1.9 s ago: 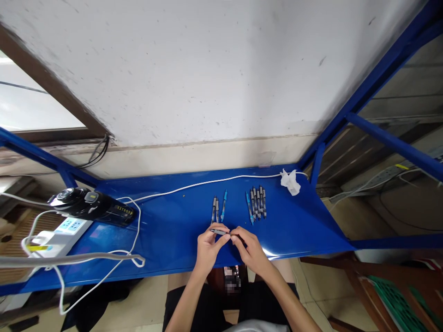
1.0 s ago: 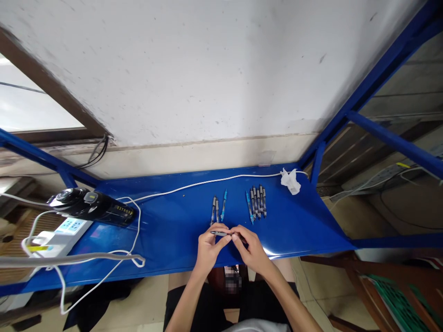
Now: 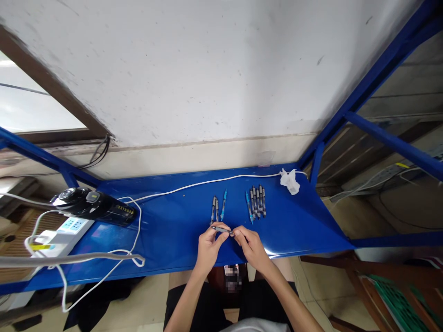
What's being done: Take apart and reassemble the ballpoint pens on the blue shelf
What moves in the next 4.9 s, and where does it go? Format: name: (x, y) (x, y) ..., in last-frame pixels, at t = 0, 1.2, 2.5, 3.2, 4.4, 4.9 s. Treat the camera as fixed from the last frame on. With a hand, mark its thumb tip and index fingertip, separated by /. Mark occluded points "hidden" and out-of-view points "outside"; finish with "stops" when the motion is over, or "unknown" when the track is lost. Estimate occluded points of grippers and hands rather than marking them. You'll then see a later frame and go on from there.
right hand: (236, 232)/(235, 242) (232, 235)/(234, 240) (232, 236)/(233, 240) (234, 235)/(232, 238) (239, 237)/(236, 255) (243, 238)/(240, 243)

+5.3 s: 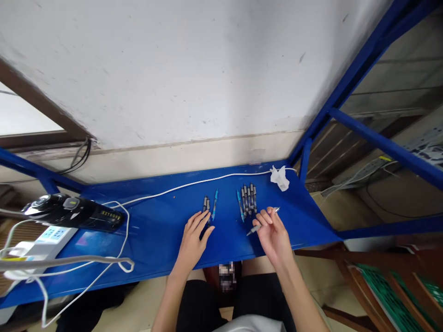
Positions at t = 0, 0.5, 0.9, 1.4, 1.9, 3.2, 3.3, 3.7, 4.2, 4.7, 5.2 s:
grey ballpoint pen: (262, 222) (274, 216) (272, 218) (267, 212) (266, 220) (265, 201) (263, 201) (253, 199) (249, 200) stops
grey ballpoint pen: (205, 206) (204, 208) (201, 211) (201, 212) (194, 210) (194, 207) (194, 207) (194, 207) (194, 208) (186, 214) (213, 231)
left hand: (211, 228)/(212, 214) (206, 225)/(208, 215) (202, 223)/(205, 216) (197, 223)/(199, 214) (192, 222)/(194, 215) (192, 220)/(195, 214) (192, 220)/(195, 214) (192, 220)/(195, 214) (192, 220)/(195, 214) (191, 225)/(190, 219) (198, 232)/(202, 231)
right hand: (275, 206)/(271, 216) (297, 203)/(292, 221) (297, 206)/(292, 224) (284, 206)/(274, 211) (298, 215)/(277, 233) (263, 208)/(260, 194) (260, 207)/(259, 194) (247, 210)/(251, 193) (242, 210)/(245, 193) (238, 268)/(230, 261) (236, 268)/(229, 262)

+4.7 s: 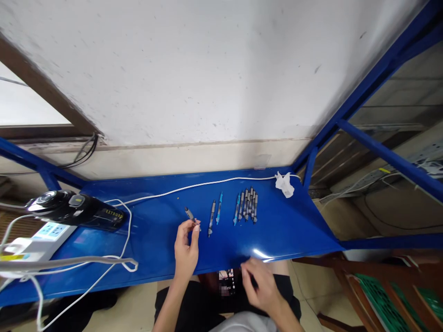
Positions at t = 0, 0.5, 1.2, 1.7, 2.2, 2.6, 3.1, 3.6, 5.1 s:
grey ballpoint pen: (192, 217) (223, 236) (214, 243) (213, 236) (227, 233) (226, 236) (226, 230) stops
left hand: (197, 228)/(195, 222) (206, 236)/(211, 235) (201, 242)/(205, 239) (216, 239)/(219, 235) (223, 231)/(229, 223) (217, 231)/(221, 228) (218, 230)/(217, 224) (217, 230)/(222, 229) (223, 230)/(222, 232)
right hand: (243, 274)/(235, 267) (236, 273)/(229, 266) (235, 270)/(230, 266) (234, 275)/(234, 285) (235, 236)/(230, 246) (233, 239)/(228, 249) (233, 236)/(229, 237) (233, 237)/(227, 242) (233, 237)/(228, 229)

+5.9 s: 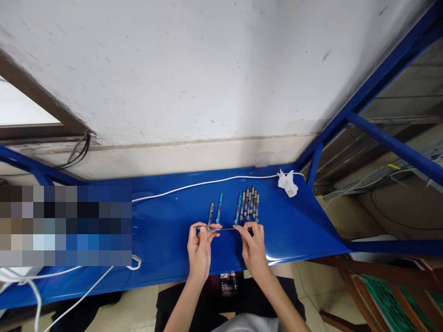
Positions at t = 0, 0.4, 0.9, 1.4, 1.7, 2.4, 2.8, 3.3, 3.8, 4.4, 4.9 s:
grey ballpoint pen: (216, 229) (217, 229) (218, 230) (225, 233) stops
left hand: (204, 226)/(205, 226) (208, 227)/(208, 226) (210, 227)/(211, 226) (224, 233)/(226, 231) (223, 233)/(226, 231) (226, 235)/(226, 232) stops
right hand: (246, 235)/(233, 226) (244, 235)/(232, 225) (239, 235)/(233, 227) (236, 239)/(230, 232) (236, 238)/(229, 233) (234, 239)/(232, 236) (234, 240)/(227, 236) (233, 241)/(229, 237) (235, 239)/(230, 244) (235, 239)/(231, 244) (235, 239)/(232, 236)

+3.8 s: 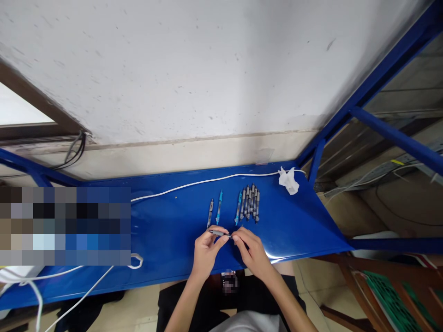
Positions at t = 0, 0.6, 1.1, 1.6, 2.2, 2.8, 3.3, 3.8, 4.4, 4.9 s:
grey ballpoint pen: (226, 234) (226, 234) (226, 235) (226, 235) (227, 237) (244, 234) (281, 238) (296, 243) (276, 215) (264, 208)
left hand: (227, 235)/(226, 233) (225, 234)/(225, 232) (225, 234)/(224, 232) (224, 234)/(225, 234) (224, 235)/(225, 235) (224, 239)/(225, 228) (210, 228)/(213, 216) (209, 227)/(207, 216) (204, 227)/(205, 219) (207, 226)/(208, 222)
right hand: (236, 238)/(231, 242) (235, 238)/(232, 243) (235, 238)/(232, 235) (235, 237)/(232, 241) (234, 241)/(232, 244) (254, 232)/(251, 232) (302, 217)/(297, 238) (324, 225)/(313, 244) (266, 220)/(264, 210) (258, 219)/(259, 204)

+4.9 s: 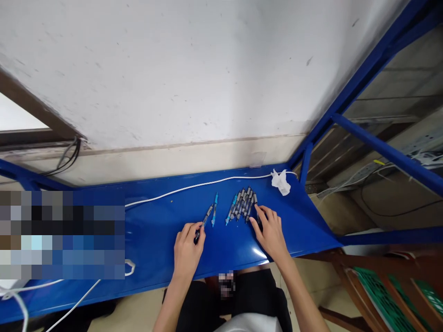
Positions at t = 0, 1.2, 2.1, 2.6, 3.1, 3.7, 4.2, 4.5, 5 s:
grey ballpoint pen: (204, 222) (215, 232) (217, 235) (217, 236) (218, 232) (217, 233) (213, 231) (209, 230) (208, 228)
left hand: (202, 228)/(204, 225) (219, 239)/(220, 240) (206, 229)/(212, 228) (206, 230)/(205, 219) (208, 231)/(208, 221) (209, 231)/(210, 232) (205, 226)/(207, 230) (197, 225)/(200, 225) (196, 225)/(198, 224)
right hand: (252, 220)/(253, 205) (229, 238)/(225, 225) (222, 236)/(219, 245) (220, 239)/(219, 243) (219, 239)/(217, 236) (220, 239)/(222, 242) (222, 236)/(220, 235) (224, 234)/(220, 231) (227, 231)/(219, 226)

